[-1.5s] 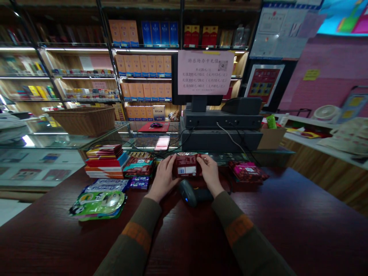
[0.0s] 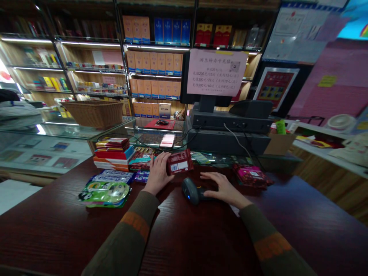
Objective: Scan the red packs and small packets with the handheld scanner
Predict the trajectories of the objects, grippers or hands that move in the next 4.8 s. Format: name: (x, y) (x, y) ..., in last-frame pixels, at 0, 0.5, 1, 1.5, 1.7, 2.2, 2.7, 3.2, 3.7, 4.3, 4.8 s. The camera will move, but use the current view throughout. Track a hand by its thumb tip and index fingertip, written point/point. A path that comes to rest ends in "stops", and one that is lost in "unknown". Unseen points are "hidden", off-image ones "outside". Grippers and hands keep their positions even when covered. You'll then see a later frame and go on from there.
dark red snack pack with green trim: (179, 163) (178, 163) (178, 163) (178, 163) (178, 163) (177, 162) (178, 162) (181, 163) (184, 163) (184, 160) (187, 158)
left hand: (172, 173)/(171, 155) (170, 173)/(170, 155) (171, 172)/(171, 155) (171, 173)/(171, 155) (171, 173)/(171, 156) (170, 172)/(170, 155) (171, 172)/(170, 155) (173, 171)/(173, 155) (175, 172)/(175, 155) (173, 170)/(173, 151) (171, 164)/(173, 156)
right hand: (202, 193)/(200, 174) (203, 203)/(198, 189) (202, 201)/(198, 185) (201, 202)/(197, 187) (201, 203)/(197, 187) (201, 203)/(197, 185) (200, 201)/(197, 185) (201, 165)/(199, 161) (195, 164)/(194, 167) (195, 160)/(194, 164) (201, 160)/(198, 159)

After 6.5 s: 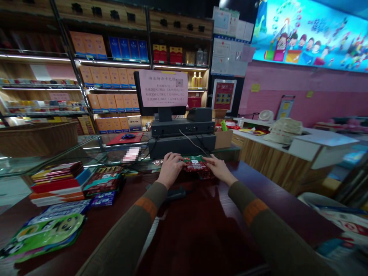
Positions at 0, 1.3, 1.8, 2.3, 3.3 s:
dark red snack pack with green trim: (194, 163) (207, 165) (207, 165) (208, 165) (211, 166)
left hand: (184, 166)/(187, 167) (199, 167)/(202, 168) (198, 168)/(201, 167) (188, 166)/(193, 164) (154, 174)/(159, 172)
right hand: (207, 164)/(202, 159) (219, 164)/(214, 160) unknown

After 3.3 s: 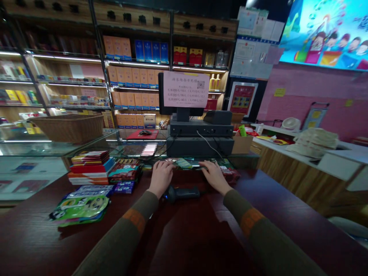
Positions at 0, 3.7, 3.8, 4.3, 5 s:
dark red snack pack with teal stripe: (124, 169) (135, 171) (136, 170) (150, 165) (169, 167)
left hand: (171, 170)/(176, 169) (122, 180)/(125, 177) (122, 178)/(124, 177) (135, 168)/(136, 168) (157, 168)/(156, 165)
right hand: (203, 169)/(198, 164) (147, 173)/(142, 172) (148, 172)/(144, 171) (160, 163)/(157, 164) (179, 166)/(179, 168)

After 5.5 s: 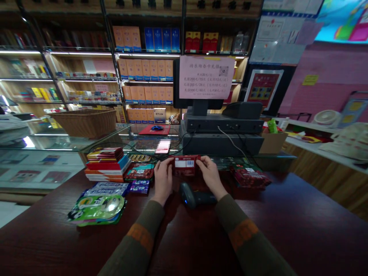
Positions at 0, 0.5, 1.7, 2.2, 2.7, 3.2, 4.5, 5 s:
black handheld barcode scanner: (194, 197) (194, 197) (194, 197) (194, 197) (196, 197) (195, 196) (204, 195) (204, 197)
dark red snack pack with teal stripe: (185, 166) (184, 166) (180, 168) (177, 167) (176, 169) stops
left hand: (170, 166)/(173, 160) (176, 175)/(173, 157) (173, 178)/(171, 159) (170, 177)/(168, 158) (168, 178)/(168, 159) stops
right hand: (197, 160)/(197, 162) (196, 158)/(196, 160) (194, 161)/(192, 156) (209, 177)/(205, 171) (207, 206)/(204, 186) (205, 206)/(198, 191) (211, 204)/(205, 187) (211, 206)/(205, 184)

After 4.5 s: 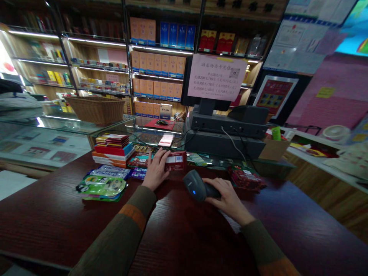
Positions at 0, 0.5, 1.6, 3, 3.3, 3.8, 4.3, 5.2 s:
black handheld barcode scanner: (200, 188) (199, 190) (192, 194) stops
dark red snack pack with teal stripe: (174, 162) (174, 161) (174, 161) (179, 162) (181, 164) (181, 163) (185, 160) (191, 162)
left hand: (167, 168)/(170, 152) (167, 168)/(169, 152) (167, 168)/(169, 152) (170, 170)/(174, 154) (170, 170)/(177, 156) (169, 169)/(175, 152) (169, 162)/(170, 150) (176, 162)/(178, 164)
right hand: (205, 196)/(202, 181) (205, 199)/(202, 178) (199, 204)/(195, 184) (191, 162)/(188, 161) (190, 161)/(190, 165) (190, 162)/(191, 166) (195, 161)/(199, 166) (202, 167)/(202, 164)

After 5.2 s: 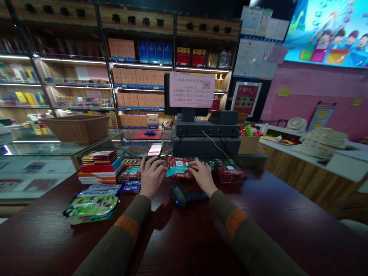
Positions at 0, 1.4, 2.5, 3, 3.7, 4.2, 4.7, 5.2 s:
dark red snack pack with teal stripe: (179, 167) (234, 160) (238, 164) (237, 165) stops
left hand: (165, 169)/(167, 170) (219, 162)/(220, 164) (224, 165)/(223, 167) (224, 168)/(224, 168) (229, 174)/(227, 166) (228, 174)/(226, 167) (216, 171)/(213, 165) (195, 171)/(193, 167)
right hand: (190, 169)/(189, 167) (245, 162)/(239, 160) (245, 166)/(240, 164) (242, 165)/(239, 164) (243, 173)/(237, 165) (244, 174)/(238, 163) (233, 170)/(229, 163) (215, 171)/(210, 164)

